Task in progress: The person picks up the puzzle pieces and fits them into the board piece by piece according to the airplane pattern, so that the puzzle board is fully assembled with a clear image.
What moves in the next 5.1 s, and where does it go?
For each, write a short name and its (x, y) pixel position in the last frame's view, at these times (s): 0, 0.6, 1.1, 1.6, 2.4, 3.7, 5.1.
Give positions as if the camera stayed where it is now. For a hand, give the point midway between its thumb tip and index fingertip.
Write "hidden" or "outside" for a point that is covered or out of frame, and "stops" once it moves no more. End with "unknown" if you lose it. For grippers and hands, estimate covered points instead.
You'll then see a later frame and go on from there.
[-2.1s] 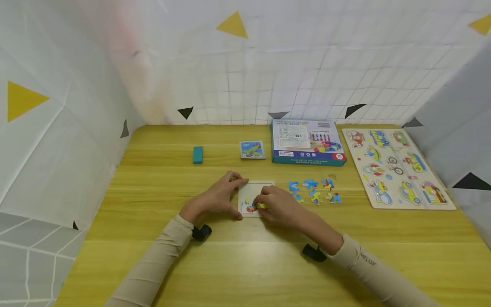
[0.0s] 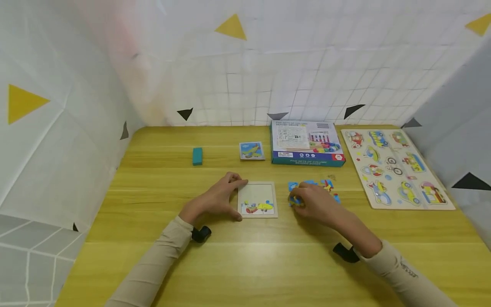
blue and yellow edge puzzle piece: (295, 200) (292, 201) (282, 200) (272, 198) (256, 196) (247, 198) (247, 198)
right hand: (298, 204) (294, 206) (283, 203) (273, 200) (258, 200) (249, 202) (252, 191)

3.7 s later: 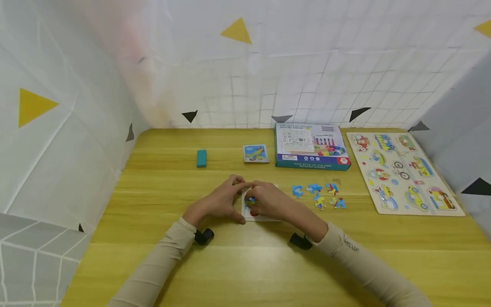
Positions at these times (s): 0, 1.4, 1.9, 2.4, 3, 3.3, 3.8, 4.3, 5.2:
right hand: (253, 205) (255, 194) (285, 190) (306, 194) (320, 202) (322, 204) (320, 206) (320, 206) (317, 201)

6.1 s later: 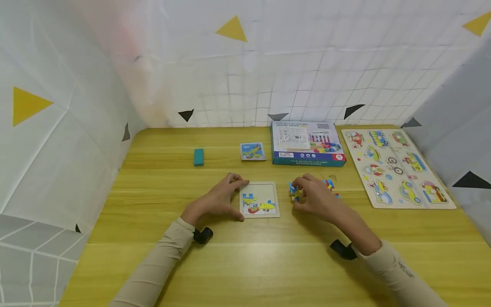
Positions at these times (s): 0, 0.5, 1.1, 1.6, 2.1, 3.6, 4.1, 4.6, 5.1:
yellow airplane body puzzle piece: (296, 194) (288, 195) (275, 197) (268, 197) (261, 198) stops
right hand: (298, 196) (289, 197) (277, 200) (270, 200) (264, 201) (262, 200) (270, 196) (287, 196) (304, 199)

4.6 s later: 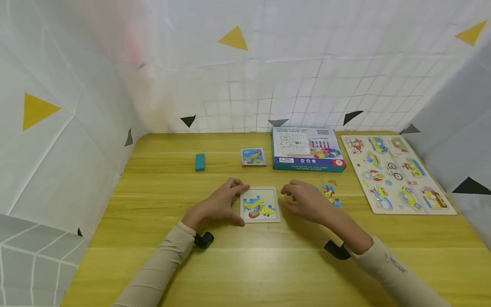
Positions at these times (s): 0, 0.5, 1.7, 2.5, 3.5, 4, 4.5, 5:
blue puzzle piece with yellow and red tab: hidden hidden (334, 204) (335, 205) (333, 207) (323, 206) (312, 204) (300, 203)
right hand: (288, 200) (304, 203) (335, 205) (335, 206) (334, 210) (324, 207) (314, 204) (301, 204)

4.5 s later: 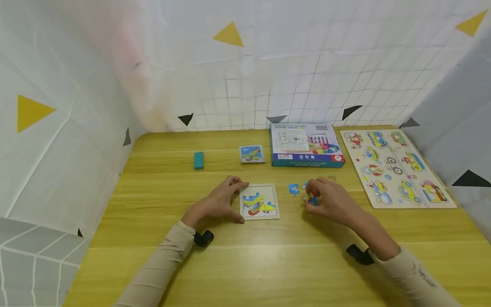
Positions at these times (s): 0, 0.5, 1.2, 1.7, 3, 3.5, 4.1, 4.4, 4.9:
blue puzzle piece with yellow and red tab: (311, 200) (299, 200) (285, 198) (275, 198) (270, 200) stops
right hand: (313, 201) (300, 201) (285, 199) (275, 199) (274, 203) (268, 204) (271, 201) (286, 193) (293, 191)

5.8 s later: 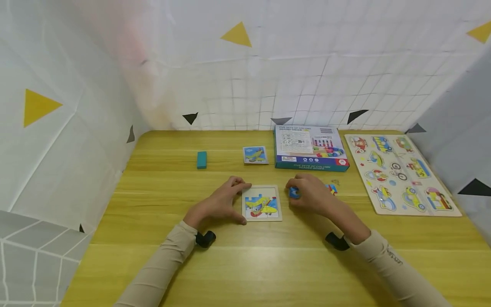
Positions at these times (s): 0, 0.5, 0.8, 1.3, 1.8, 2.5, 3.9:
blue sky corner puzzle piece: (294, 193) (286, 193) (282, 192) (274, 193) (267, 194) (256, 195) (250, 195)
right hand: (293, 196) (285, 195) (280, 195) (274, 196) (266, 197) (257, 198) (253, 196)

